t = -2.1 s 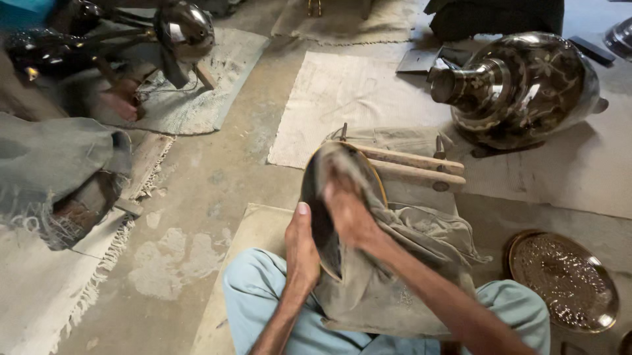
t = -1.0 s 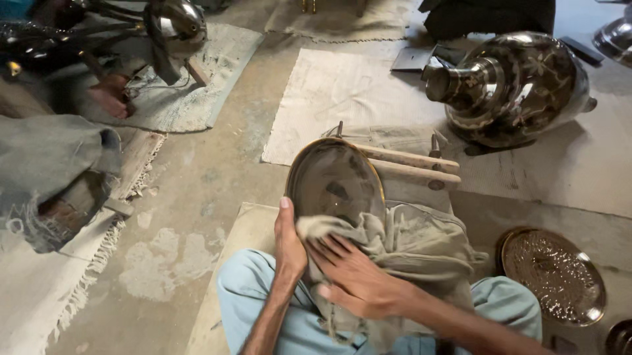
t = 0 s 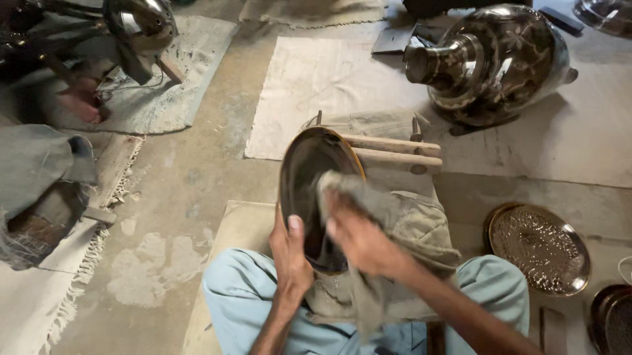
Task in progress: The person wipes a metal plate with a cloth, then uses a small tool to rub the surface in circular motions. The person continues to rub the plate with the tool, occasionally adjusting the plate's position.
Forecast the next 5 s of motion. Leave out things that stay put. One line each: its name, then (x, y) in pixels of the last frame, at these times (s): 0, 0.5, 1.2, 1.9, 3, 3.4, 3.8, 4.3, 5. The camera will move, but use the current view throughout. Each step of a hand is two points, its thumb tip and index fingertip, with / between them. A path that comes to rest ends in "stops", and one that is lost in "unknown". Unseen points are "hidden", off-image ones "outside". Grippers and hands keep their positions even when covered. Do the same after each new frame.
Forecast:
dark gold-rimmed metal plate: (320, 197) (294, 192) (218, 209) (231, 225) (283, 194) (379, 202) (384, 240) stops
grey-beige wiping cloth: (390, 232) (388, 247) (486, 247) (443, 294) (441, 286) (385, 301) (380, 335) stops
slim metal engraving chisel: hidden hidden hidden hidden hidden (311, 341) (611, 301) outside outside
left hand: (293, 218)/(292, 188) (243, 212)/(261, 199) (150, 271)/(151, 243) (149, 269)/(174, 239) (193, 207)/(227, 179) (302, 172)/(333, 170) (321, 211)/(318, 217) (287, 230)/(287, 221) (259, 241)/(258, 228)
right hand: (326, 241)/(325, 204) (383, 253)/(373, 232) (555, 265)/(571, 236) (393, 249)/(371, 222) (349, 315)/(339, 296) outside/(297, 325) (599, 316)/(610, 292) outside outside

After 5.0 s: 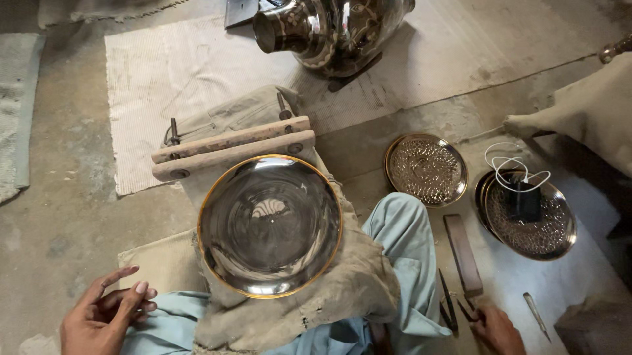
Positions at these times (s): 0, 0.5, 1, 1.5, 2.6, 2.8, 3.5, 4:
black metal divider compass: (467, 311) (470, 275) (456, 260) hidden (239, 171) (238, 181) (267, 176) (256, 185)
left hand: (137, 288)/(134, 272) (139, 290)/(135, 273) (140, 292)/(134, 276) (141, 296)/(135, 279) (231, 225)/(252, 224) (237, 221)/(254, 210) (259, 219)/(264, 203) (253, 213)/(254, 187)
right hand: (464, 319)/(471, 309) (472, 278)/(465, 269) (445, 258)/(447, 254) (457, 251)/(460, 244) (242, 194)/(226, 180) (245, 207)/(226, 199) (265, 197)/(251, 188) (258, 193)/(254, 185)

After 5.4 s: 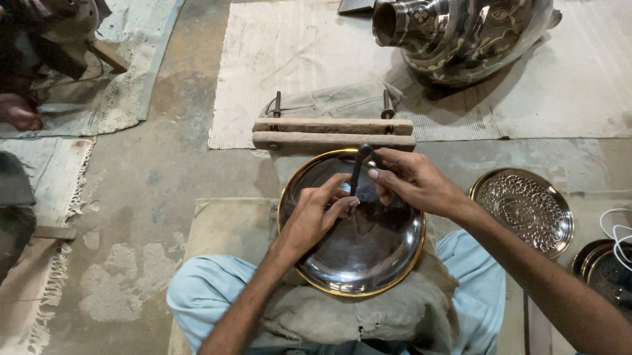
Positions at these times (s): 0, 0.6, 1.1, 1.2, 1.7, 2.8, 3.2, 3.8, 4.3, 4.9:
black metal divider compass: (361, 170) (378, 164) (361, 181) (361, 179) (362, 180) (368, 180) (374, 178) (377, 179) (378, 180) (366, 182)
left hand: (353, 200)/(354, 177) (350, 214)/(349, 190) (351, 207)/(353, 184) (351, 206)/(353, 186) (350, 207)/(353, 185) (356, 209)/(357, 183) (395, 216)/(374, 156) (390, 209)/(373, 177) (391, 210)/(371, 187) (356, 209)/(356, 191)
right hand: (371, 173)/(371, 175) (380, 169)/(365, 160) (365, 177)/(356, 168) (365, 177)/(356, 166) (364, 179)/(357, 169) (364, 188)/(359, 179) (370, 186)/(368, 176) (373, 187)/(374, 176) (376, 189)/(376, 176) (364, 189)/(359, 169)

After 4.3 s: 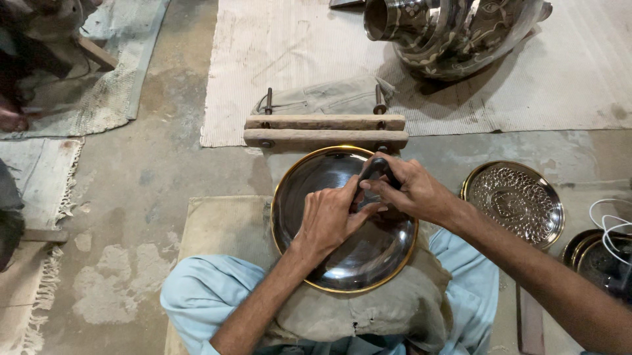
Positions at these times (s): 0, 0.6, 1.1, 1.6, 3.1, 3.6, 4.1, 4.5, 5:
black metal divider compass: (369, 177) (357, 180) (347, 176) (350, 186) (297, 181) (297, 221) (294, 229) stops
left hand: (382, 207)/(363, 185) (347, 207)/(347, 189) (340, 205)/(342, 187) (342, 208)/(343, 193) (258, 204)/(267, 193) (274, 211)/(280, 197) (278, 206)/(284, 196) (281, 209)/(282, 213) (275, 212)/(286, 211)
right hand: (367, 187)/(367, 174) (355, 187)/(349, 167) (346, 187)/(353, 158) (312, 157)/(295, 97) (308, 188)/(312, 186) (317, 226)/(313, 220) (321, 235)/(315, 229) (325, 243)/(320, 235) (311, 237)/(293, 231)

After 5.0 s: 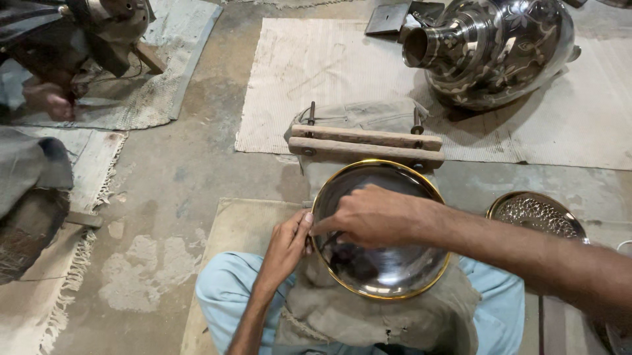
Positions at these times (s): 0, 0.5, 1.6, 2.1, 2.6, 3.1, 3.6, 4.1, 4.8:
black metal divider compass: (334, 235) (386, 203) (392, 203) (392, 203) (389, 203) (389, 208) (392, 211) (391, 206) (388, 212)
left hand: (310, 215)/(319, 216) (323, 244)/(322, 248) (326, 244)/(318, 249) (322, 224)/(320, 228) (322, 205)/(319, 205) (324, 198)/(322, 197) (327, 248)/(322, 249) (324, 200)/(324, 196) (328, 196)/(329, 189)
right hand: (347, 241)/(329, 234) (365, 175)/(350, 171) (381, 174)/(366, 167) (375, 172)/(358, 169) (376, 178)/(351, 176) (369, 181)/(348, 180) (396, 175)/(390, 171) (375, 177)/(356, 174) (365, 190)/(345, 185)

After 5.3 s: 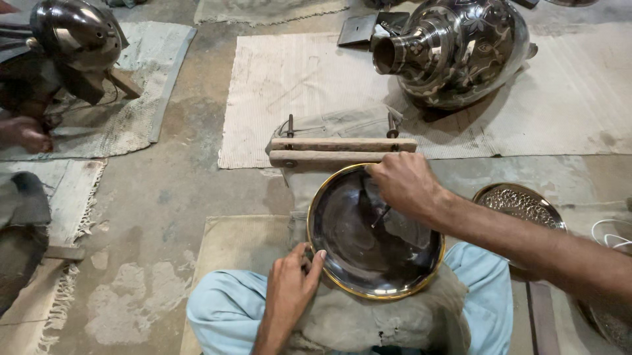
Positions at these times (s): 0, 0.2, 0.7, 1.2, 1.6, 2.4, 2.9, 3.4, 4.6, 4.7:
black metal divider compass: (382, 213) (382, 217) (342, 199) (358, 192) (374, 180) (363, 182) (362, 182) (361, 183) (361, 182) (365, 179)
left hand: (322, 251)/(314, 250) (310, 232)/(305, 228) (324, 202)/(321, 189) (335, 204)/(337, 192) (327, 201)/(329, 189) (327, 204)/(329, 197) (328, 204)/(326, 199) (328, 205)/(324, 201) (315, 201)/(317, 187) (307, 197)/(308, 185)
right hand: (385, 178)/(380, 173) (366, 189)/(353, 175) (344, 207)/(338, 198) (353, 186)/(339, 185) (356, 188)/(353, 199) (340, 181)/(342, 202) (340, 181)/(334, 200) (339, 181)/(335, 201) (340, 181)/(342, 201) (341, 174)/(348, 195)

